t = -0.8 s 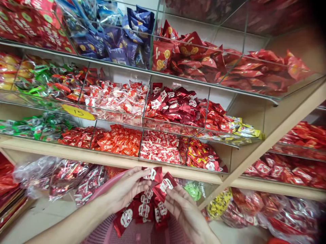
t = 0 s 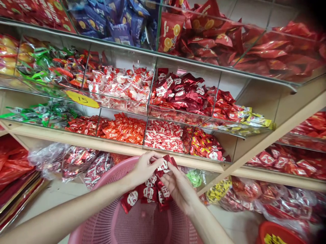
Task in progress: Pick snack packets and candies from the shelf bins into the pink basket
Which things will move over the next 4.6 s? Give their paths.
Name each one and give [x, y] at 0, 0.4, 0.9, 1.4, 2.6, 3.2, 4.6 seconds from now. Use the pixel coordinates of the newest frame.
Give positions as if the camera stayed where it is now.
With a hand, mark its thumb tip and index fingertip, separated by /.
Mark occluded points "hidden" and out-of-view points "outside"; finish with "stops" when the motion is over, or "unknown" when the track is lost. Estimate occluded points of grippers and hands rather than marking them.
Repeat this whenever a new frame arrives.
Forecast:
dark red snack packet with white label: [165, 167] [160, 165] [152, 178] [147, 178] [148, 173] stops
left hand: [165, 159]/[164, 159] [160, 170]/[164, 158] [139, 172]/[145, 161] [133, 169]/[139, 158] [144, 174]/[151, 161] [137, 181]/[142, 167] [131, 182]/[138, 170]
right hand: [167, 162]/[168, 164] [161, 160]/[160, 164] [152, 180]/[152, 173] [150, 182]/[145, 174] [165, 188]/[161, 182] [151, 178]/[146, 171] [151, 182]/[146, 170]

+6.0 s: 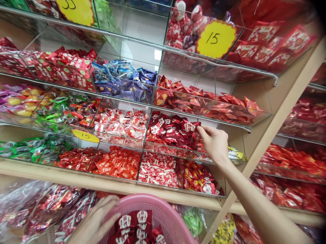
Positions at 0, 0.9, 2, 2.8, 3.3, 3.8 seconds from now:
dark red snack packet with white label: [191, 127] [148, 212] [144, 221] [141, 217] stops
dark red snack packet with white label: hidden hidden hidden [155, 129] [156, 129] [165, 123]
left hand: [118, 214]/[122, 203] [145, 207]/[145, 205] [133, 232]/[138, 232] unknown
right hand: [199, 127]/[195, 129] [158, 206]/[155, 215] [152, 238]/outside [167, 141]/[171, 149] [155, 132]/[160, 135] [170, 124]/[173, 129]

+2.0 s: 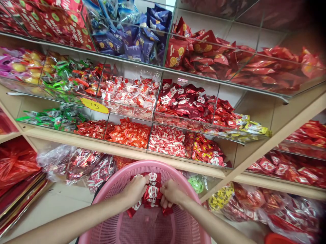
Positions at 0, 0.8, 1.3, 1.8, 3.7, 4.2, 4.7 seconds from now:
dark red snack packet with white label: hidden [165, 96] [166, 96] [177, 86] [164, 186] stops
dark red snack packet with white label: hidden hidden hidden hidden hidden [175, 91] [189, 89]
right hand: [160, 191]/[162, 198] [178, 109]/[182, 118] [164, 102]/[170, 105] [183, 88]/[186, 95] [180, 91]/[183, 97] [176, 90]/[178, 94] [193, 91]/[195, 98]

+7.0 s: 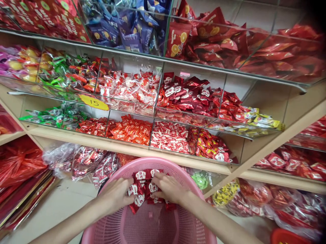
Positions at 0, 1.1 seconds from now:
left hand: [133, 195]/[135, 188] [137, 210]/[138, 197]

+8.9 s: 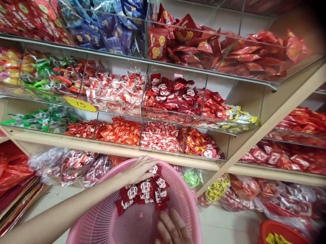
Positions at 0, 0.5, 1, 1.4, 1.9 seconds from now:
left hand: [154, 175]/[160, 163] [158, 183]/[168, 178] [135, 167]/[139, 159] [112, 180]/[116, 171] [105, 182]/[109, 172]

